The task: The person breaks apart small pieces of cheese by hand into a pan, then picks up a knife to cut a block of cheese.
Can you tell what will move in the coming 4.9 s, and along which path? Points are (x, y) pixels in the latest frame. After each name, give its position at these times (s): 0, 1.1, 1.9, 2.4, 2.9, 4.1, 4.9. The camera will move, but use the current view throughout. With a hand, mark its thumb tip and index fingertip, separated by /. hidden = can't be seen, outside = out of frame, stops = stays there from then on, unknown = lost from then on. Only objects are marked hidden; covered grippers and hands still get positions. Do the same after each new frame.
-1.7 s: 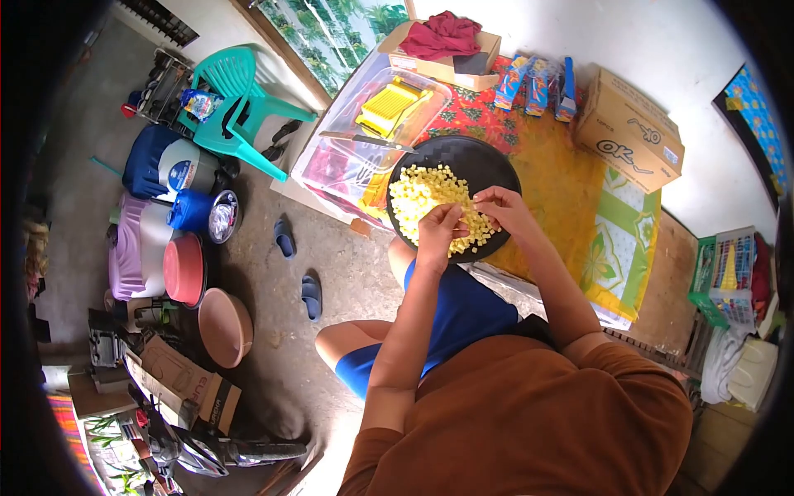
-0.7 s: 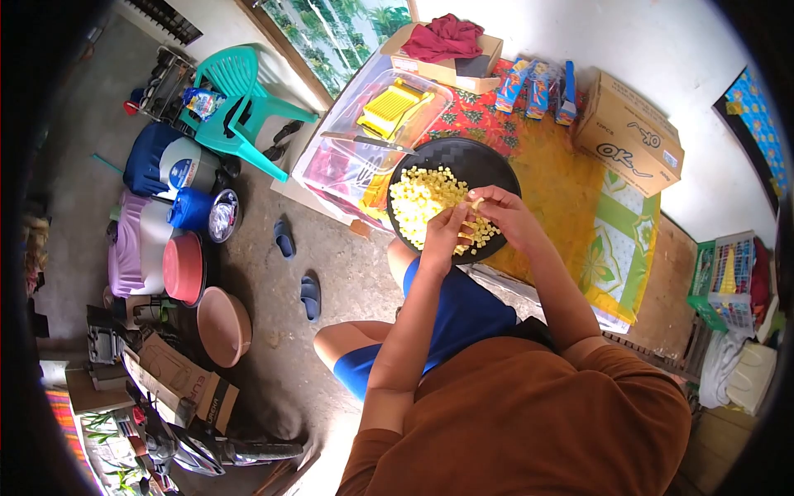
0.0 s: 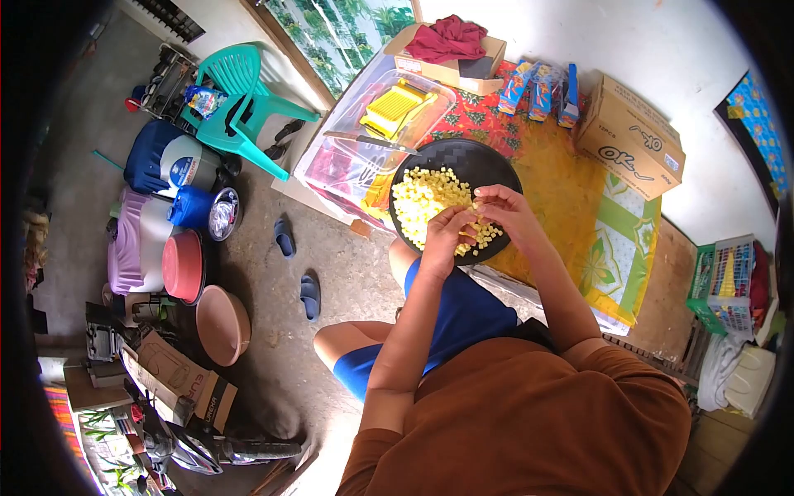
left hand: (468, 214)/(472, 212) (470, 216)/(471, 210) (446, 224)/(444, 215) (426, 232)/(421, 221) (423, 241)/(411, 227) (431, 246)/(421, 231) (418, 248)/(388, 225)
right hand: (482, 207)/(477, 195) (491, 202)/(487, 192) (489, 208)/(486, 199) (484, 205)/(482, 197) (463, 211)/(467, 191) (469, 194)/(443, 200) (457, 207)/(451, 197)

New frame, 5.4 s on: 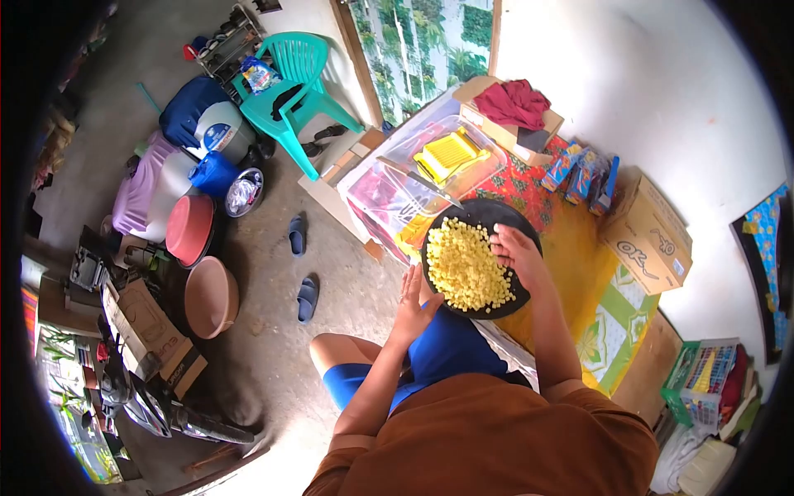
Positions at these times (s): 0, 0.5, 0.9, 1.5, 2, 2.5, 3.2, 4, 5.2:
left hand: (442, 296)/(419, 265) (400, 305)/(374, 281) (384, 308)/(355, 284) (368, 310)/(352, 290) (362, 311)/(349, 294) (420, 295)/(413, 283) (391, 306)/(394, 298) (347, 322)/(355, 315) (312, 349)/(321, 346)
right hand: (503, 236)/(497, 230) (497, 248)/(491, 244) (482, 236)/(476, 229) (534, 255)/(527, 245) (532, 268)/(535, 255) (484, 268)/(497, 251) (490, 269)/(494, 258) (479, 265)/(484, 251) (418, 285)/(415, 267)

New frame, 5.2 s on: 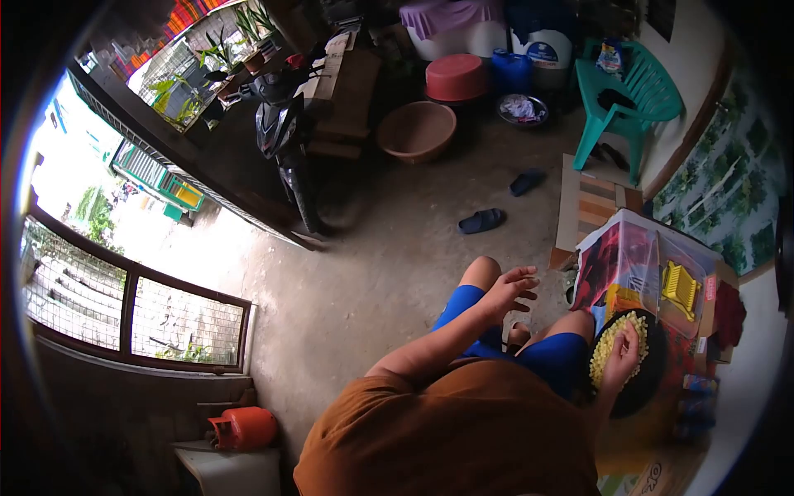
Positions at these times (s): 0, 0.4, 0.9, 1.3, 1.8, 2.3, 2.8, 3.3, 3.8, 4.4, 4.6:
left hand: (535, 277)/(537, 283) (493, 266)/(499, 271) (505, 272)/(500, 273) (500, 260)/(498, 270) (470, 228)/(476, 237) (497, 203)/(506, 181) (469, 183)/(494, 194) (428, 248)/(443, 230) (437, 185)/(444, 198) (525, 223)/(532, 189) (522, 224)/(513, 205)
right hand: (618, 334)/(628, 323) (606, 337)/(608, 330) (605, 335)/(608, 333) (602, 319)/(604, 315) (563, 278)/(563, 270) (529, 218)/(521, 211) (461, 185)/(472, 172) (510, 154)/(483, 152) (499, 153)/(503, 146) (546, 185)/(524, 182) (609, 219)/(589, 196)

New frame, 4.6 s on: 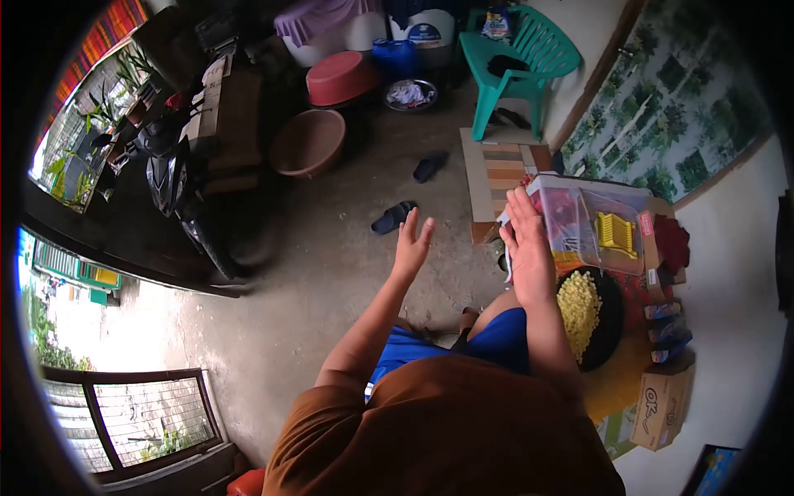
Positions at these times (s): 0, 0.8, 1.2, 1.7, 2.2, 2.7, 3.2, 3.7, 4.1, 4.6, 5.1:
blue cheese box: (667, 330) (667, 330) (667, 330) (671, 326) (643, 355) (626, 372) (629, 369) (621, 372) stops
kitchen knife: (591, 231) (591, 231) (591, 231) (591, 231) (591, 231) (591, 231) (590, 233) (613, 242) (611, 357) (616, 365) (618, 366)
left hand: (444, 229)/(429, 210) (555, 280)/(556, 275) (540, 270)/(540, 269) (550, 277)/(547, 275) (549, 304)/(545, 302) (581, 250)/(593, 234) (587, 220)/(596, 214) (602, 239)/(596, 236) (602, 363)/(606, 356) (602, 370)/(611, 360) (605, 370)/(615, 360)
right hand: (546, 216)/(516, 193) (634, 345)/(644, 341) (645, 346)/(648, 351) (659, 324)/(673, 337) (636, 366)/(654, 370) (616, 377)/(635, 387) (626, 372)/(638, 379) stops

